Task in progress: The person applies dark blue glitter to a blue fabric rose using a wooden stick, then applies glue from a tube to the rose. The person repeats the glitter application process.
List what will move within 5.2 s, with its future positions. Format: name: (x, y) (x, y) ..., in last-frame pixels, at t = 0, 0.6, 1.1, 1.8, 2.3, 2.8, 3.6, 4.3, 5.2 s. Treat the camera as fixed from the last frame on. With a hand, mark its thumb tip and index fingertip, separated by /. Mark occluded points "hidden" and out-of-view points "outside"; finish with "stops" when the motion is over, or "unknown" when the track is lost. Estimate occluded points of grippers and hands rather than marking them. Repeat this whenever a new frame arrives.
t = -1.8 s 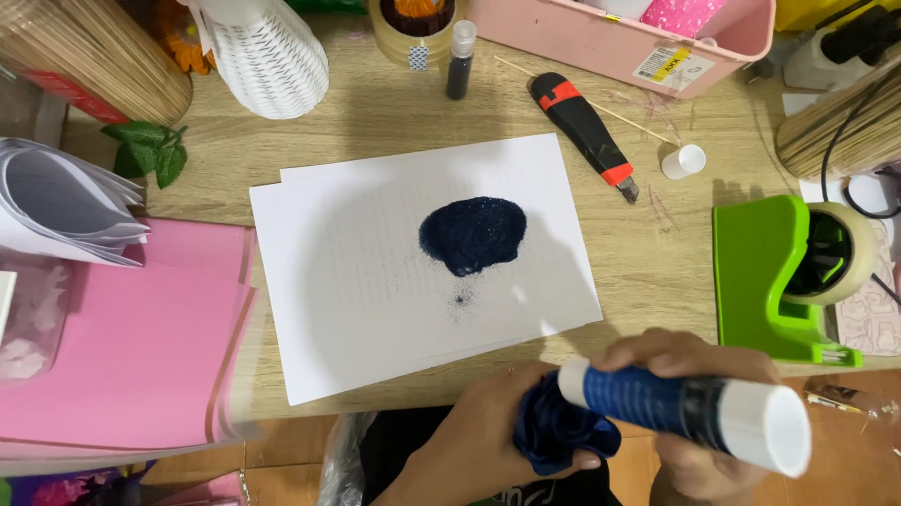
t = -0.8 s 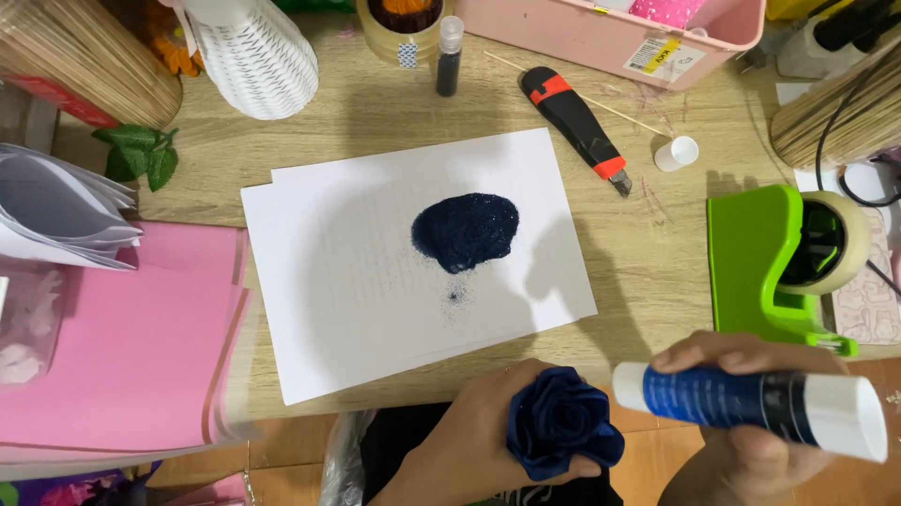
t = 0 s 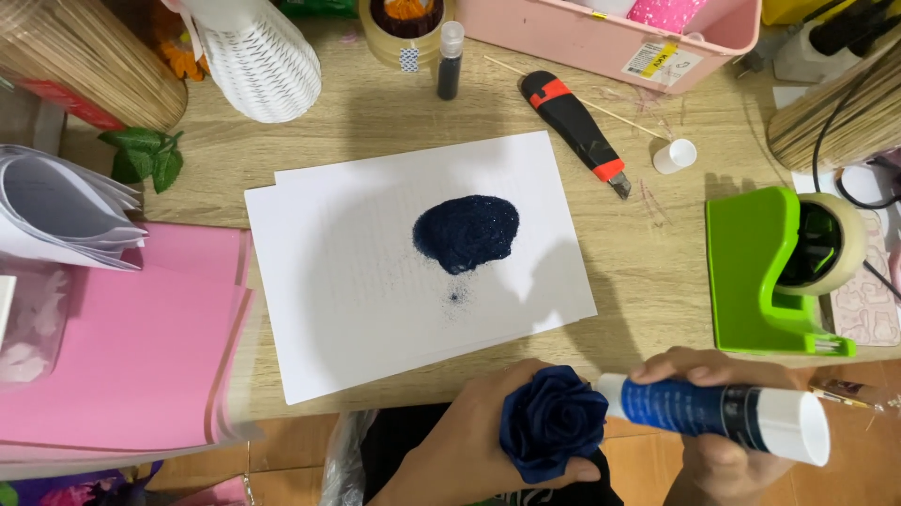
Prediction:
blue fabric rose on a wooden stick: (553, 422) (561, 414) (555, 410) (548, 402) (547, 400) (552, 402) (559, 414) (549, 413) (547, 430)
blue and white glue tube: (711, 412) (707, 468) (700, 489) (707, 483) (668, 487) (618, 487) (635, 489) (648, 465) (606, 405)
left hand: (594, 475)/(576, 399) (591, 475)/(577, 375) (577, 445)/(561, 378) (577, 440)/(558, 368) (578, 437)/(561, 365) (577, 437)/(558, 366) (574, 449)/(572, 379) (570, 453)/(564, 374) (575, 451)/(564, 400)
right hand: (718, 442)/(703, 378) (731, 486)/(685, 425) (731, 504)/(688, 464) outside/(718, 475) outside/(696, 482) outside/(659, 488) outside/(639, 476) (649, 502)/(630, 446) (580, 446)/(587, 366)

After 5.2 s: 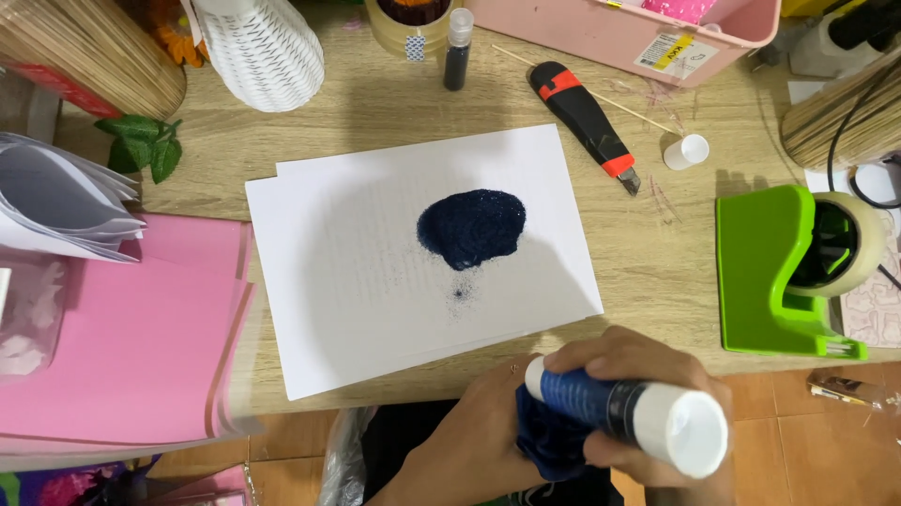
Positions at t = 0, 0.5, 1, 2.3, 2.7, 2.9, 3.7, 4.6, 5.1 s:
blue fabric rose on a wooden stick: (555, 432) (567, 427) (559, 416) (557, 413) (553, 416) (552, 418) (552, 415) (329, 294) (345, 279)
blue and white glue tube: (619, 409) (636, 359) (681, 392) (758, 428) (711, 411) (711, 398) (723, 382) (724, 266) (682, 247)
left hand: (584, 453)/(573, 401) (587, 448)/(576, 388) (583, 447)/(570, 381) (582, 452)/(571, 376) (595, 461)/(581, 380) (600, 468)/(583, 379) (586, 459)/(571, 378) (307, 304)/(363, 281) (311, 282)/(377, 255)
right hand: (592, 451)/(600, 368) (622, 395)/(612, 331) (684, 426)/(665, 352) (787, 453)/(735, 395) (720, 440)/(695, 379) (726, 424)/(701, 363) (744, 403)/(734, 350) (678, 270)/(742, 251) (643, 270)/(722, 226)

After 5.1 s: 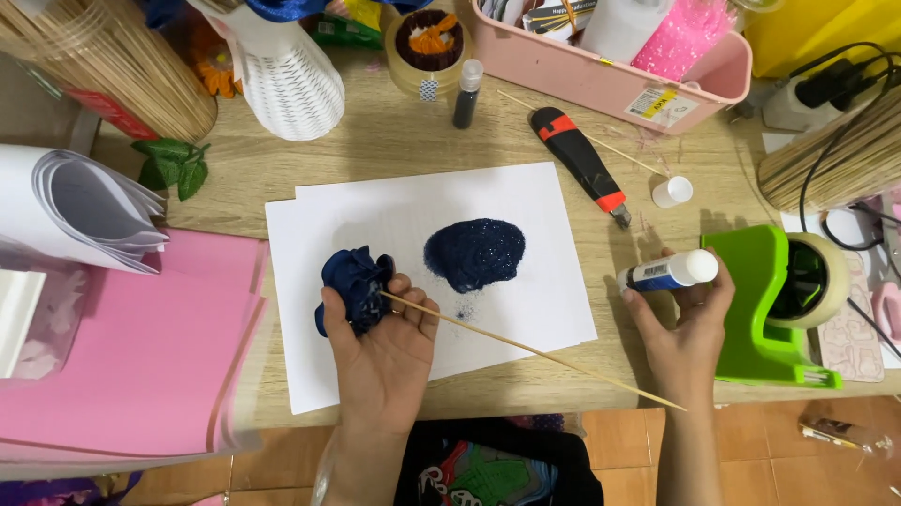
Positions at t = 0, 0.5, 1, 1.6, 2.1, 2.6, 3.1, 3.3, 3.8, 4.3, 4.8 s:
blue fabric rose on a wooden stick: (356, 291) (372, 282) (401, 266) (486, 225) (460, 239) (455, 242) (449, 240) (451, 242) (470, 239) (453, 244) (466, 248)
left hand: (325, 292)/(386, 270) (341, 286)/(406, 269) (477, 340)/(504, 290) (123, 379)/(141, 365) (189, 364)/(206, 350) (192, 361)/(214, 350) stops
right hand: (632, 295)/(704, 256) (632, 360)/(659, 321) (600, 316)/(584, 305) (653, 182)/(629, 203) (549, 177)/(544, 204) (530, 185)/(525, 211) (534, 195)/(526, 215) (519, 205)/(514, 222) (560, 200)/(552, 222) (534, 210)/(526, 227) (562, 219)/(553, 238)

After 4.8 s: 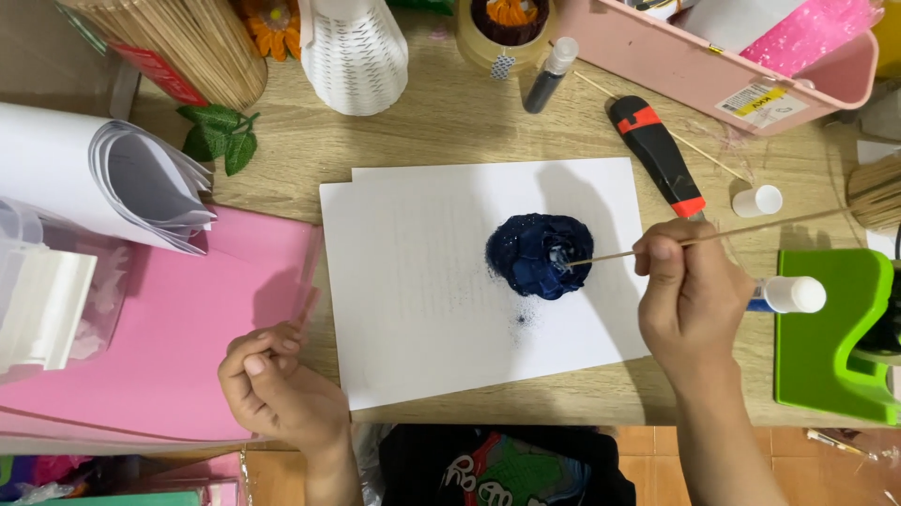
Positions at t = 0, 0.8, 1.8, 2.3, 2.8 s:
blue fabric rose on a wooden stick: (549, 257) (548, 253) (561, 269) (556, 261) (530, 280)
left hand: (252, 358)/(269, 345) (258, 352)/(272, 338) (270, 354)/(283, 336) (271, 351)/(281, 335) (282, 347)/(290, 329)
right hand: (673, 239)/(652, 255) (712, 326)/(680, 315) (758, 421)/(724, 394) (703, 425)/(673, 399) (676, 417)/(666, 408)

